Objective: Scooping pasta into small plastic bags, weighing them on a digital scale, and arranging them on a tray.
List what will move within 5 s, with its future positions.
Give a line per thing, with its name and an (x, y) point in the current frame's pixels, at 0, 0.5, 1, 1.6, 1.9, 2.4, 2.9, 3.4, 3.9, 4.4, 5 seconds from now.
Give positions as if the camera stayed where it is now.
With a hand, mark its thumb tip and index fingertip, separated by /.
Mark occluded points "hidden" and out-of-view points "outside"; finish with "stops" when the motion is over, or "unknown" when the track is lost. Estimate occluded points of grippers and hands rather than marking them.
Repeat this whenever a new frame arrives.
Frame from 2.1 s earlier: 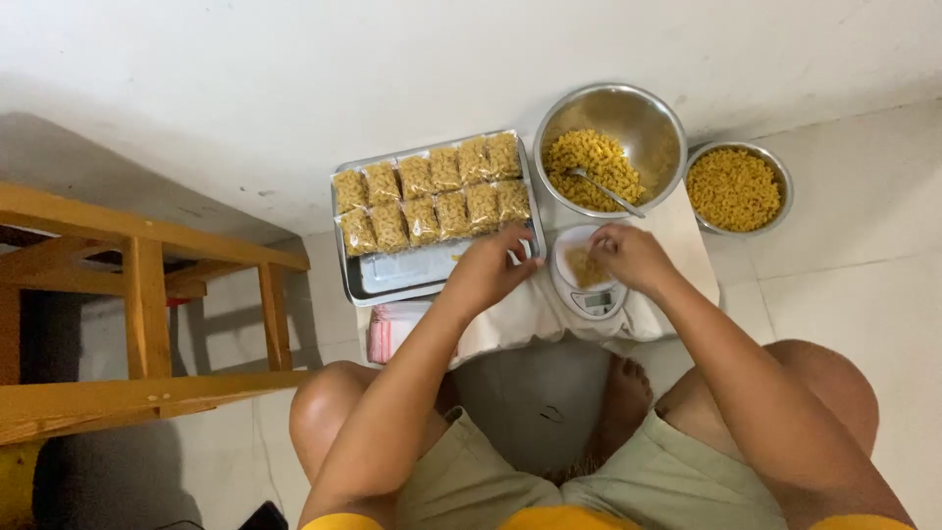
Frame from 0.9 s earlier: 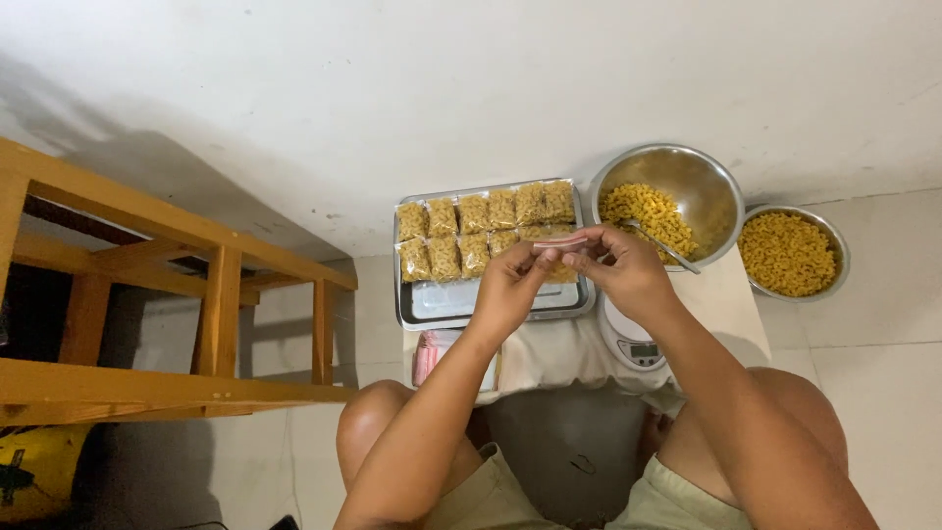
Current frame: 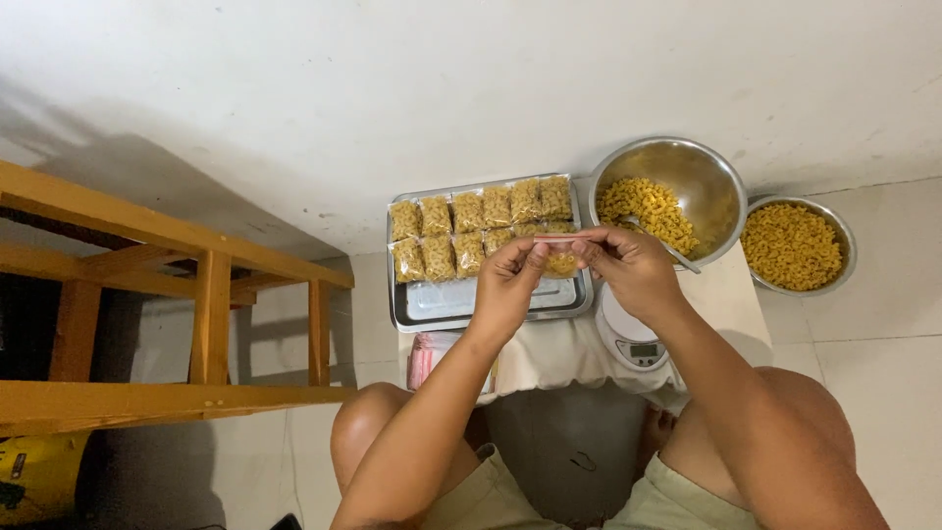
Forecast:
small zip bag filled with pasta: (559, 256) (556, 255) (559, 261) (554, 261) (564, 257) (563, 249) (560, 250) (563, 254) (561, 272) stops
left hand: (543, 242)/(556, 236) (535, 244)/(547, 239) (553, 250)/(557, 247) (568, 267)/(558, 239) (578, 288)/(564, 259) (564, 266)/(561, 254) (568, 261)/(560, 260) (581, 279)/(565, 254) (547, 259)/(553, 248) (545, 256)/(554, 250) (540, 247)/(544, 239)
right hand: (573, 237)/(569, 235) (573, 244)/(568, 239) (567, 250)/(563, 247) (573, 248)/(574, 243) (577, 252)/(583, 233) (572, 266)/(574, 227) (576, 261)/(575, 229) (573, 269)/(576, 229) (574, 276)/(575, 234) (584, 248)/(578, 232) (571, 255)/(571, 243)

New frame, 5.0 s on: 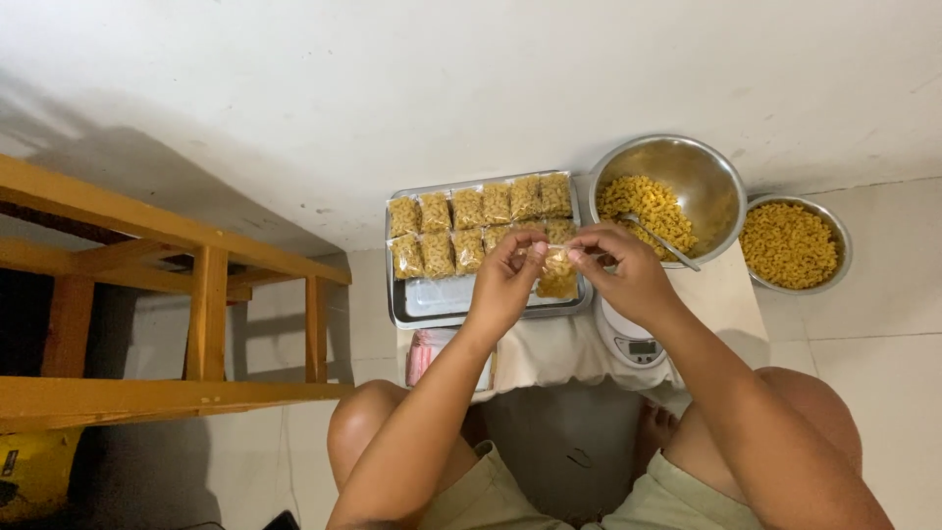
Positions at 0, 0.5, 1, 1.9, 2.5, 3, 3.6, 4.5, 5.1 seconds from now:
small zip bag filled with pasta: (556, 271) (564, 272) (454, 186) (408, 219) (410, 217) (412, 216) (409, 215) stops
left hand: (540, 243)/(545, 235) (553, 262)/(551, 246) (437, 177)/(437, 171) (394, 202)/(394, 206) (400, 208)/(391, 206) (402, 211)/(392, 204) (405, 207)/(388, 198) (414, 233)/(395, 205) (357, 187)/(367, 203)
right hand: (572, 252)/(571, 240) (589, 238)/(578, 247) (588, 246)/(578, 235) (553, 270)/(548, 255) (559, 270)/(550, 256) (558, 268)/(549, 254) (556, 268)/(548, 254) (563, 268)/(554, 256) (570, 263)/(559, 250)

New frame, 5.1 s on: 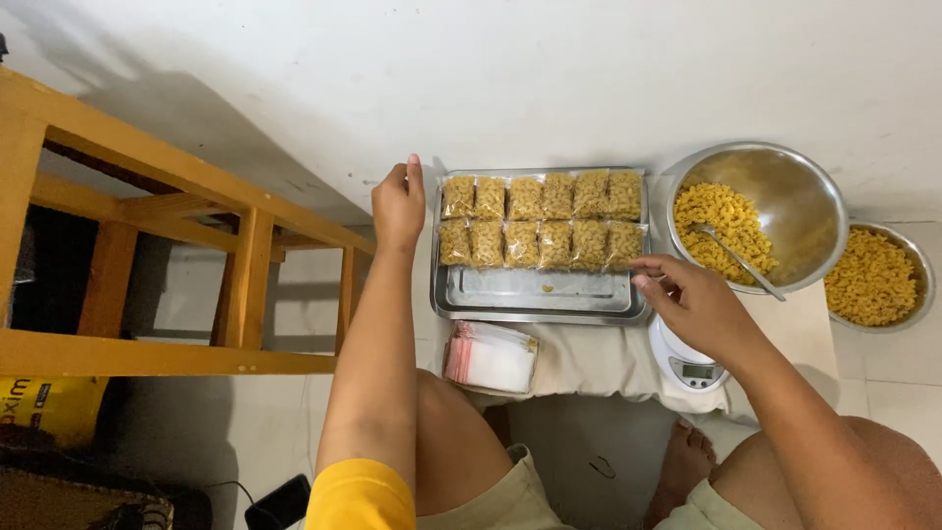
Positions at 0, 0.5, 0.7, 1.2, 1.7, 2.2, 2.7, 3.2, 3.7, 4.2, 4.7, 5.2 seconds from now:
left hand: (412, 166)/(419, 183) (425, 171)/(441, 177) (502, 262)/(503, 253) (462, 223)/(453, 198) (459, 216)/(455, 190) (497, 226)/(499, 196) (507, 232)/(514, 201) (478, 208)/(482, 189) (519, 233)/(527, 207) (468, 199)/(465, 179) (448, 213)/(454, 195) (448, 215)/(441, 184)
right hand: (642, 279)/(629, 262) (663, 283)/(654, 262) (668, 294)/(658, 272) (629, 301)/(623, 273) (515, 219)/(512, 198) (519, 209)/(536, 183) (512, 215)/(523, 189) (588, 190)/(591, 181) (547, 213)/(547, 196) (531, 199)/(530, 183) (504, 208)/(501, 191) (545, 197)/(543, 183)

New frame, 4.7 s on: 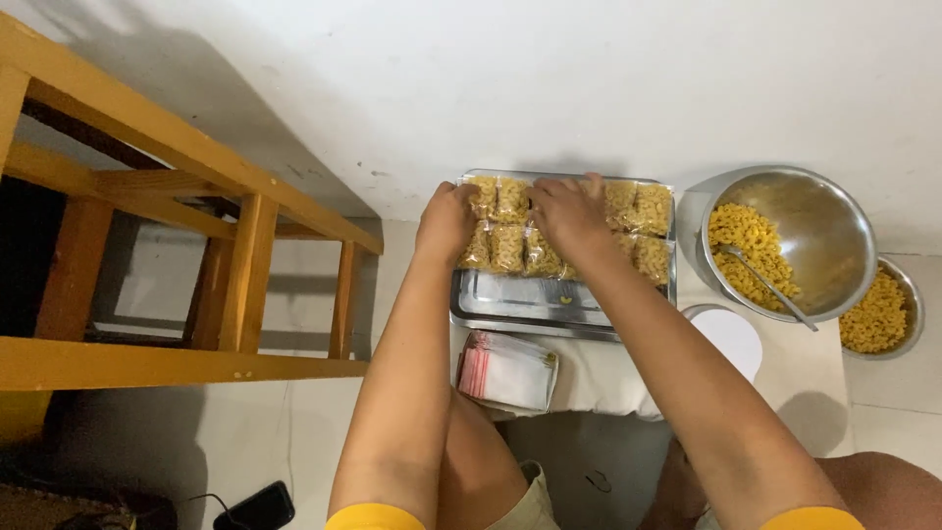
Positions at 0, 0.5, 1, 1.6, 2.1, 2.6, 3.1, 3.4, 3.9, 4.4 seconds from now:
left hand: (468, 214)/(475, 195) (471, 217)/(465, 183) (466, 226)/(449, 194) (466, 228)/(451, 193) (467, 228)/(452, 192) (469, 248)/(445, 223) (473, 251)/(454, 223) (472, 251)/(453, 224) (479, 268)/(465, 233) (456, 257)/(454, 230)
right hand: (530, 214)/(527, 195) (577, 206)/(574, 191) (656, 196)/(653, 186) (630, 216)/(632, 204) (609, 219)/(615, 194) (636, 264)/(639, 242) (588, 307)/(582, 298) (573, 287)/(566, 277) (549, 294)/(544, 289) (515, 298)/(503, 292)

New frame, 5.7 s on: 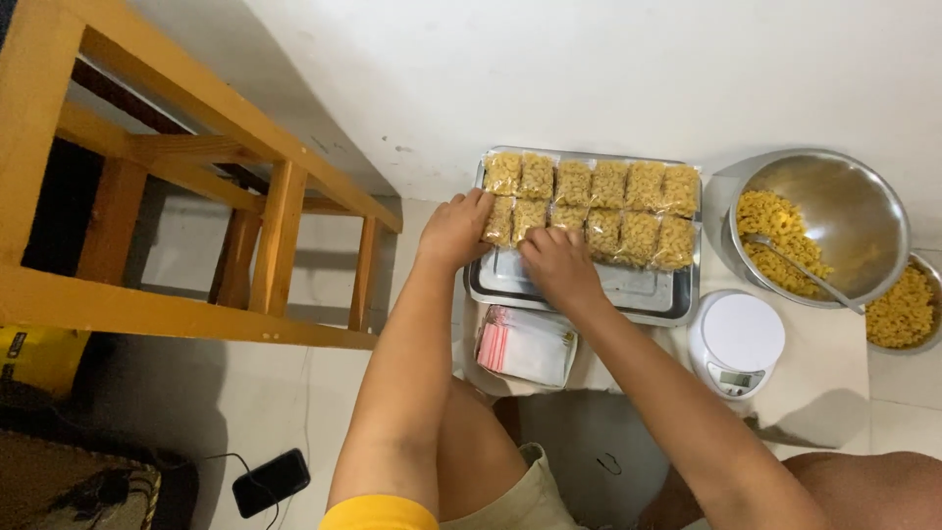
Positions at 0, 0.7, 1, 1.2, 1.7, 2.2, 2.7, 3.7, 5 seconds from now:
left hand: (488, 249)/(486, 210) (538, 250)/(544, 216) (550, 262)/(564, 227) (540, 259)/(554, 218) (544, 274)/(550, 273) (552, 273)/(555, 275) (509, 299)/(520, 295) (486, 307)/(491, 301) (535, 257)/(538, 236)
right hand: (524, 256)/(529, 252) (619, 275)/(617, 275) (651, 284)/(650, 290) (650, 278)/(651, 281) (594, 281)/(589, 276) (584, 271)/(577, 269) (609, 300)/(599, 293) (750, 315)/(737, 292) (624, 289)/(629, 281)

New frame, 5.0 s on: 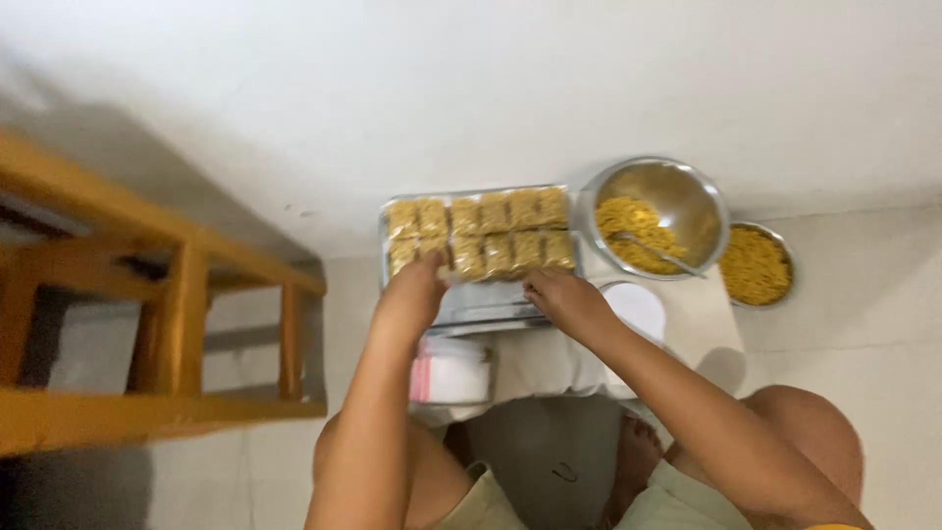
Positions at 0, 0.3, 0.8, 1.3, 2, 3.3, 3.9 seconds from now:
empty clear zip bag: (447, 275) (470, 273) (471, 276) (564, 309) (572, 306) (586, 303) (594, 311)
left hand: (442, 284)/(441, 266) (465, 283)/(464, 270) (471, 287)/(465, 275) (564, 307)/(557, 263) (569, 309)/(562, 272) (589, 327)/(585, 276) (601, 334)/(600, 290)
right hand: (529, 298)/(532, 290) (635, 244)/(630, 235) (682, 208)/(686, 182) (552, 350)/(554, 289) (560, 342)/(566, 297) (596, 302)/(592, 299) (597, 302)/(592, 305)

